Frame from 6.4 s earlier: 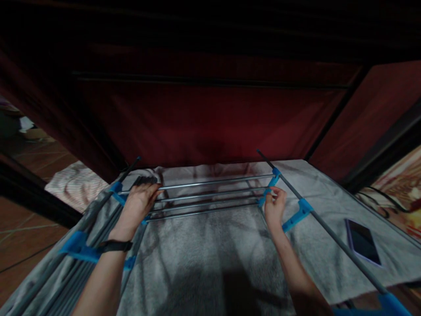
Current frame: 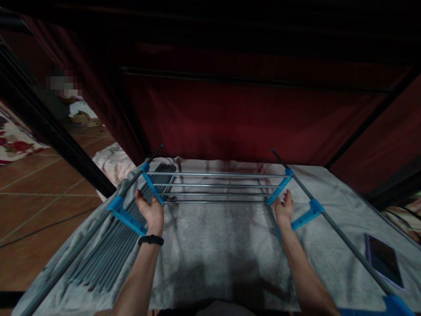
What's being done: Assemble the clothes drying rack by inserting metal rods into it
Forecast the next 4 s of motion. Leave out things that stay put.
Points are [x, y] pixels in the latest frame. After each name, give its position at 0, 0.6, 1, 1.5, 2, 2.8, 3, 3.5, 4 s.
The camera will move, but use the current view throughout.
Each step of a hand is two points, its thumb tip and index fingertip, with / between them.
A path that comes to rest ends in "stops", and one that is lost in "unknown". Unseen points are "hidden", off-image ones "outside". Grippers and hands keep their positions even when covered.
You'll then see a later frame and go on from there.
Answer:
left hand: [155, 197]/[138, 190] [158, 191]/[153, 184] [154, 181]/[145, 176] [150, 177]/[150, 174] stops
right hand: [277, 198]/[286, 188] [274, 200]/[278, 192] [274, 198]/[279, 192] [243, 191]/[242, 181] [220, 180]/[216, 177] [217, 179]/[219, 181] stops

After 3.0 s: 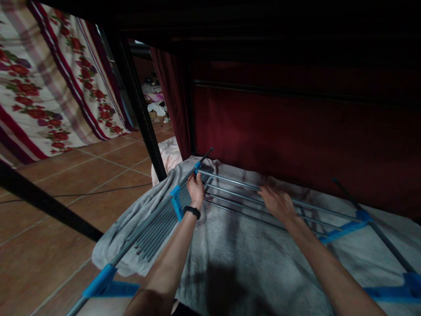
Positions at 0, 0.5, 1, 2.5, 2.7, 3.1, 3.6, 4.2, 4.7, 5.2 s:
left hand: [198, 173]/[199, 172] [198, 173]/[199, 172] [198, 173]/[198, 171] [200, 172]/[200, 171] [199, 172]/[199, 172] [200, 172]/[200, 172] [200, 173]/[200, 172] [200, 173]/[199, 172] [201, 175]/[197, 169] [199, 181]/[200, 182]
right hand: [260, 193]/[261, 196] [260, 193]/[260, 195] [258, 193]/[260, 195] [257, 189]/[258, 192] [257, 189]/[258, 192] [257, 189]/[259, 193] [258, 189]/[258, 191] [259, 189]/[258, 192] [286, 209]/[282, 198] [336, 243]/[350, 238]

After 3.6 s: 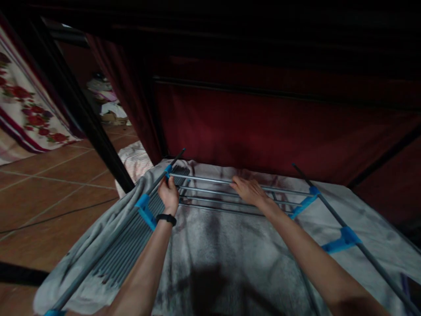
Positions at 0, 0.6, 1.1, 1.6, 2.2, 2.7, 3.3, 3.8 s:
gray and blue drying rack: [233, 203] [232, 203] [226, 201] [227, 201] [230, 197] [233, 193] stops
left hand: [170, 177]/[171, 176] [170, 178]/[170, 176] [172, 179]/[167, 173] [171, 186]/[173, 187] [173, 182]/[174, 185] [180, 177]/[181, 179] [182, 176]/[183, 175] [197, 213]/[199, 204]
right hand: [230, 184]/[231, 185] [231, 184]/[231, 187] [255, 198]/[251, 188] [297, 217]/[306, 211] [299, 209]/[297, 202] [297, 204]/[295, 200] [293, 201]/[294, 198] [273, 235]/[277, 221]

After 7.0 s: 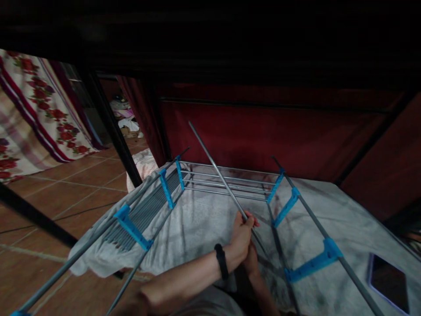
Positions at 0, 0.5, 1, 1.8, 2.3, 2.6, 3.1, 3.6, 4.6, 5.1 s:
gray metal rod: [229, 190] [213, 219] [230, 238] [217, 229] [213, 229] [215, 228] [224, 229] [227, 229] stops
left hand: [255, 215]/[250, 219] [266, 239]/[260, 241] [254, 252]/[254, 251] [201, 229]/[208, 227] [198, 228]/[203, 227] [196, 227]/[200, 226] [186, 224]/[190, 223] [178, 218]/[177, 213] [187, 221]/[186, 220] [196, 225]/[192, 226]

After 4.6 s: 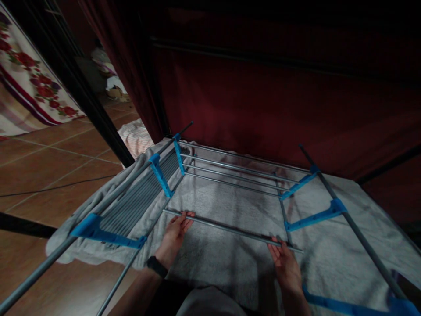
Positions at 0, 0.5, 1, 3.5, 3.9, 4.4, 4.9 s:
gray metal rod: [230, 229] [234, 230] [234, 230] [222, 226] [216, 212] [244, 154] [243, 199]
left hand: [186, 214]/[186, 214] [197, 220]/[193, 221] [198, 219]/[195, 219] [209, 221]/[206, 219] [234, 221]/[230, 219] [233, 218]/[233, 218] [211, 216]/[210, 212]
right hand: [276, 252]/[281, 244] [277, 252]/[281, 244] [275, 246]/[274, 243] [274, 260]/[277, 248] [276, 246]/[276, 246] [231, 242]/[227, 240] [256, 242]/[253, 239]

